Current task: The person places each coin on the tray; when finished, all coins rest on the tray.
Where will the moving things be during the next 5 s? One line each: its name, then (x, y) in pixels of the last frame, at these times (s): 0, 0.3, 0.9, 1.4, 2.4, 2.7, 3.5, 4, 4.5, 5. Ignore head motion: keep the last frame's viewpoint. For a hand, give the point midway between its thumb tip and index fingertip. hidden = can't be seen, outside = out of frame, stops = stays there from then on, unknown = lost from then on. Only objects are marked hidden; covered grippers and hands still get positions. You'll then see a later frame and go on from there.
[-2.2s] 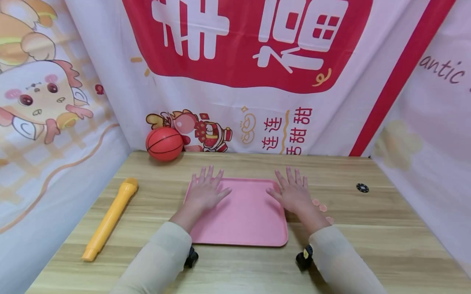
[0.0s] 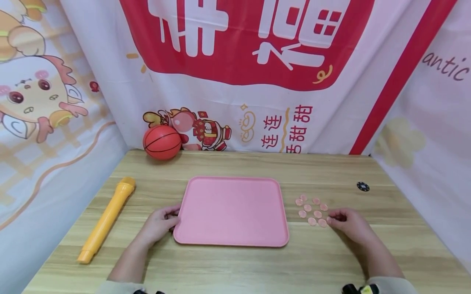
copper coin: (330, 219) (331, 219) (309, 207) (261, 192) (216, 194) stops
right hand: (323, 218) (323, 219) (303, 205) (257, 192) (211, 195) (210, 194) (247, 190) (286, 197) (309, 204) (314, 219)

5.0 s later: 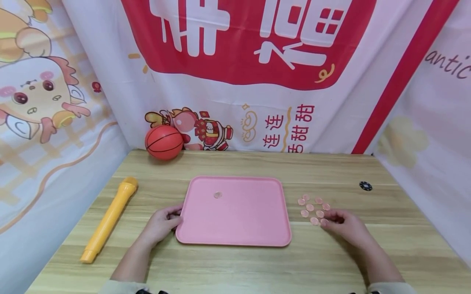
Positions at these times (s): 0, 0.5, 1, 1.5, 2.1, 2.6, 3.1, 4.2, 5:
copper coin: (325, 221) (325, 221) (321, 214) (287, 196) (255, 190) (237, 189) (228, 194) stops
left hand: (181, 211) (181, 211) (181, 211) (181, 210) (181, 203) stops
right hand: (317, 219) (319, 222) (313, 210) (281, 197) (251, 191) (232, 190) (223, 193) (239, 190) (292, 191)

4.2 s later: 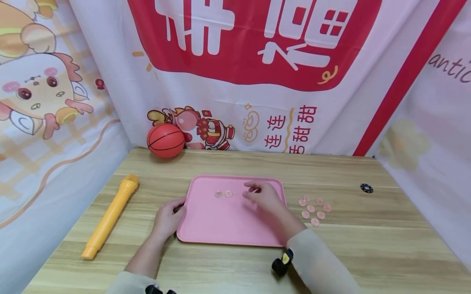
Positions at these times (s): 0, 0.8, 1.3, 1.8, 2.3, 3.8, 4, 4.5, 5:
copper coin: (327, 207) hidden hidden (326, 207) (327, 208) (270, 191) (258, 190) (241, 190) (238, 194)
right hand: (240, 189) (294, 192) (318, 196) (320, 204) (321, 207) (264, 190) (254, 190) (236, 191) (232, 193)

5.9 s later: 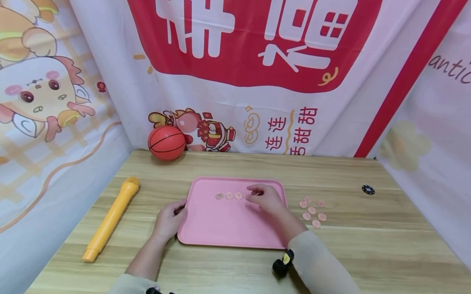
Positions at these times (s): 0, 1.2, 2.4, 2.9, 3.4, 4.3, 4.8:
copper coin: (322, 217) hidden (322, 216) (323, 214) (304, 204) (260, 191) (249, 193)
right hand: (244, 193) (307, 199) (315, 216) (317, 213) (298, 202) (255, 192) (243, 194)

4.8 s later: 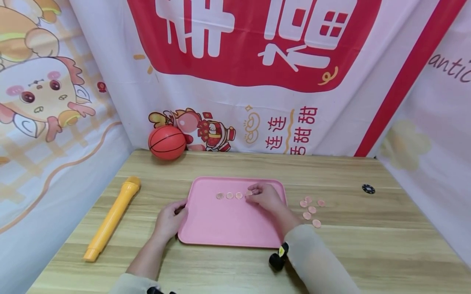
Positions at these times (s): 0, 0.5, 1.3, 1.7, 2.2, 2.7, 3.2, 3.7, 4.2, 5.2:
copper coin: (316, 223) (316, 223) (316, 223) hidden hidden hidden (316, 223) (317, 221) (310, 213) (265, 192)
right hand: (244, 194) (243, 195) (251, 193) (271, 194) (296, 199) (310, 213) (309, 221) (312, 222) (302, 209) (262, 192)

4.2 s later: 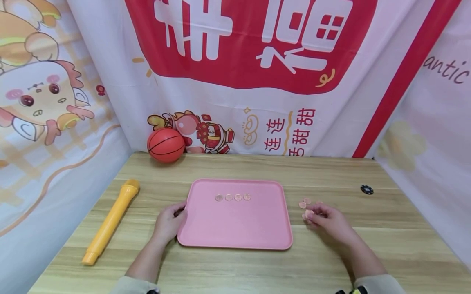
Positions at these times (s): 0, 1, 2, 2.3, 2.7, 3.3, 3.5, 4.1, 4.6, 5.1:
copper coin: (309, 214) (264, 193) (257, 196) stops
right hand: (301, 210) (261, 193) (252, 196) (252, 196) (261, 192) (294, 191) (302, 192) (314, 197) (315, 201) (315, 203)

